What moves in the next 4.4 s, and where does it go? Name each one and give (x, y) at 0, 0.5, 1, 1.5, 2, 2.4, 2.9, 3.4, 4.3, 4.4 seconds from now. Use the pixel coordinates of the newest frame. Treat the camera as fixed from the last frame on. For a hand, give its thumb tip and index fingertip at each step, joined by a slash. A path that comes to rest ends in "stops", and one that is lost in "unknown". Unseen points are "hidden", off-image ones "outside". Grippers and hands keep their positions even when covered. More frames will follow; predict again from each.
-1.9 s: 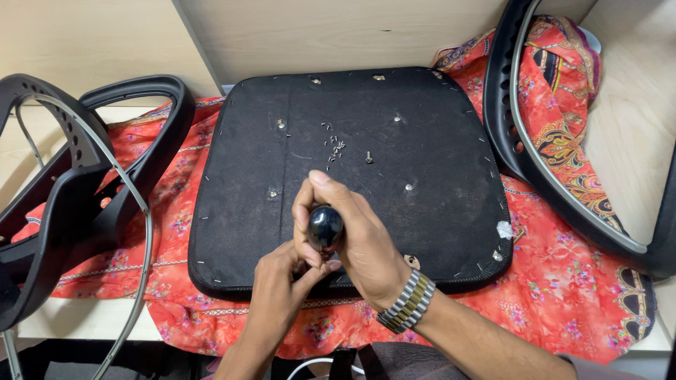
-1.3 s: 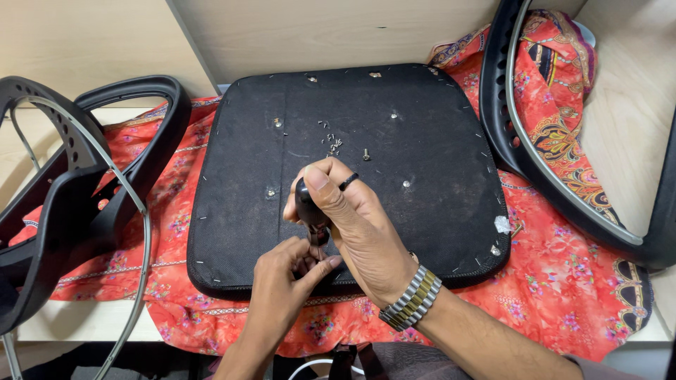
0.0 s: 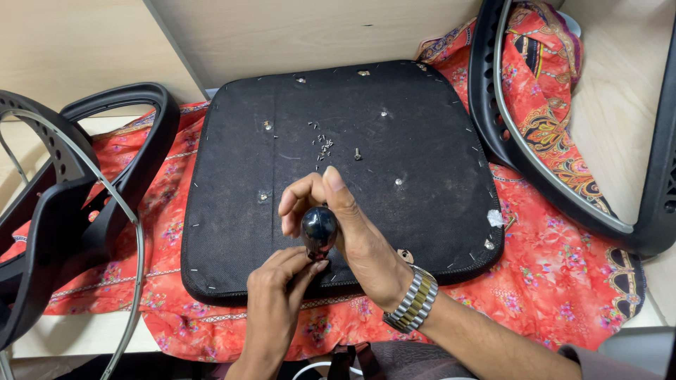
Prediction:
black-handled screwdriver: (319, 234) (319, 212) (303, 210) (297, 210) (288, 218) (307, 202) (296, 206) (305, 205) (296, 224) (301, 226)
right hand: (342, 174)/(290, 217) (291, 236)/(294, 208) (290, 235)/(293, 197) (294, 240)/(295, 192) (288, 250)/(283, 214) (296, 238)/(290, 218) (291, 241)/(293, 224) (289, 245)/(286, 215) (286, 257)/(289, 236) (287, 259)/(289, 239)

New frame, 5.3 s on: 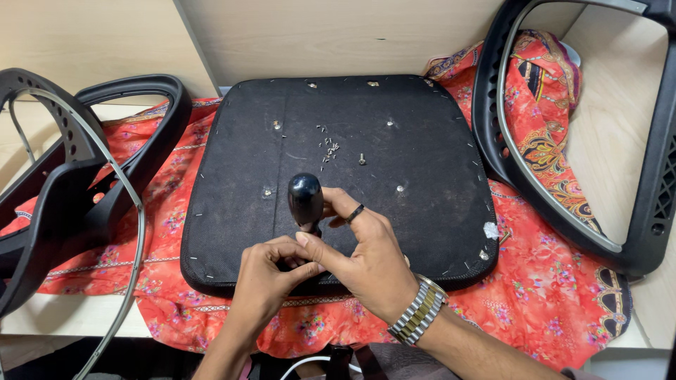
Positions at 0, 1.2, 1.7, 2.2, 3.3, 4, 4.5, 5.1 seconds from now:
black-handled screwdriver: (306, 206) (325, 219) (312, 217) (315, 212) (322, 207) (318, 203) (316, 215) (322, 204)
right hand: (299, 239)/(302, 202) (300, 247)/(296, 199) (302, 246)/(291, 201) (304, 243)/(300, 193) (309, 236)/(314, 189) (309, 230)/(314, 181) (298, 244)/(298, 201) (303, 232)/(304, 186)

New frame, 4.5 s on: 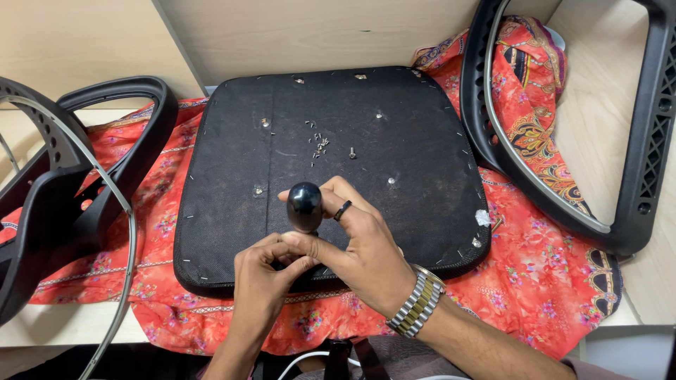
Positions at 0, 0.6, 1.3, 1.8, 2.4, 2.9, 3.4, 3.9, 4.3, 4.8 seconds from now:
black-handled screwdriver: (305, 212) (310, 201) (310, 193) (310, 189) (302, 189) (285, 196) (271, 192) (267, 182) (278, 180) (285, 164)
left hand: (312, 259)/(304, 245) (312, 260)/(309, 250) (313, 261)/(311, 251) (314, 261)/(311, 251) (312, 258)/(308, 253) (312, 262)/(300, 261) (313, 257)/(303, 249) (320, 262)/(317, 245) (320, 253)/(301, 254) (322, 260)/(309, 255)
right hand: (288, 242)/(286, 198) (293, 229)/(292, 183) (292, 219)/(291, 181) (293, 216)/(291, 181) (287, 219)/(287, 193) (281, 227)/(292, 208) (278, 224)/(276, 193) (271, 211)/(271, 181) (271, 211)/(284, 194) (288, 192)/(283, 167)

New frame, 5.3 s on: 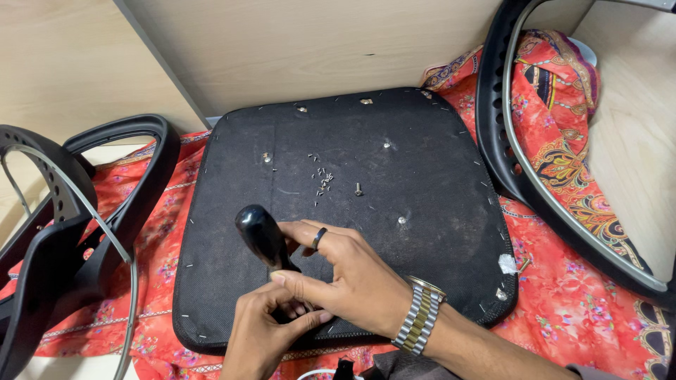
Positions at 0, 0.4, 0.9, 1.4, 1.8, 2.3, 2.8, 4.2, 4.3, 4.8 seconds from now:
black-handled screwdriver: (268, 244) (273, 252) (271, 243) (272, 249) (289, 244) (275, 240) (273, 252) (279, 244) (282, 239) (297, 234)
right hand: (274, 281)/(275, 231) (267, 296)/(277, 270) (276, 278)/(267, 226) (266, 291)/(273, 261) (267, 280)/(274, 264) (267, 278)/(267, 251) (269, 298)/(271, 264) (273, 287)/(276, 268) (275, 282)/(278, 264) (282, 273)/(283, 246)

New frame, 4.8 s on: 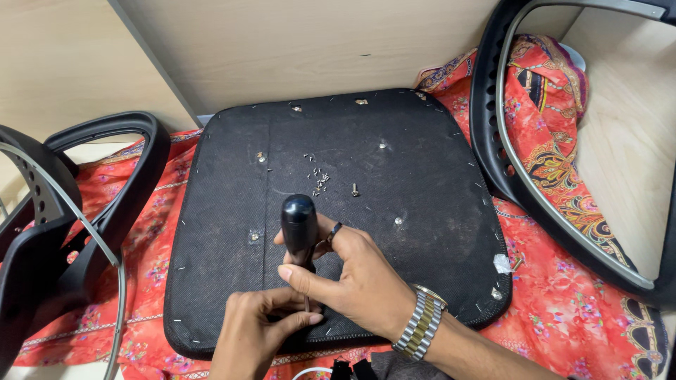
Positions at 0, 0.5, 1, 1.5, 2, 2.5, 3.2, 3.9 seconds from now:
right hand: (285, 275)/(285, 247) (276, 289)/(268, 228) (274, 287)/(267, 236) (279, 278)/(273, 240) (277, 287)/(272, 259) stops

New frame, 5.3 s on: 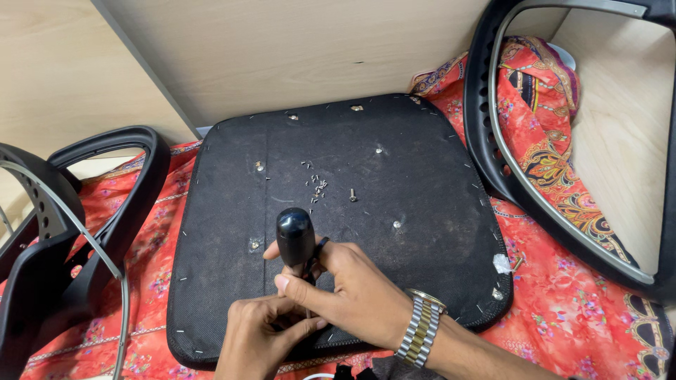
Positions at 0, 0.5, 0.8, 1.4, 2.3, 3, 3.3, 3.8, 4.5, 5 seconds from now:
black-handled screwdriver: (296, 245) (300, 245) (294, 249) (302, 241) (305, 239) (307, 249) (310, 249) (288, 253) (286, 255) (279, 264)
left hand: (318, 321)/(309, 307) (317, 325)/(310, 312) (313, 319)/(311, 301) (323, 323)/(318, 313) (317, 334)/(316, 314) (318, 322)/(306, 306) (317, 325)/(310, 312) (311, 316)/(305, 297) (312, 321)/(306, 301) (304, 317)/(296, 305)
right hand: (279, 285)/(271, 261) (284, 279)/(271, 251) (280, 286)/(268, 262) (286, 277)/(277, 263) (283, 280)/(278, 263) (279, 289)/(278, 278) (287, 284)/(282, 276) (274, 294)/(269, 276) (277, 294)/(270, 281) (268, 305)/(263, 290)

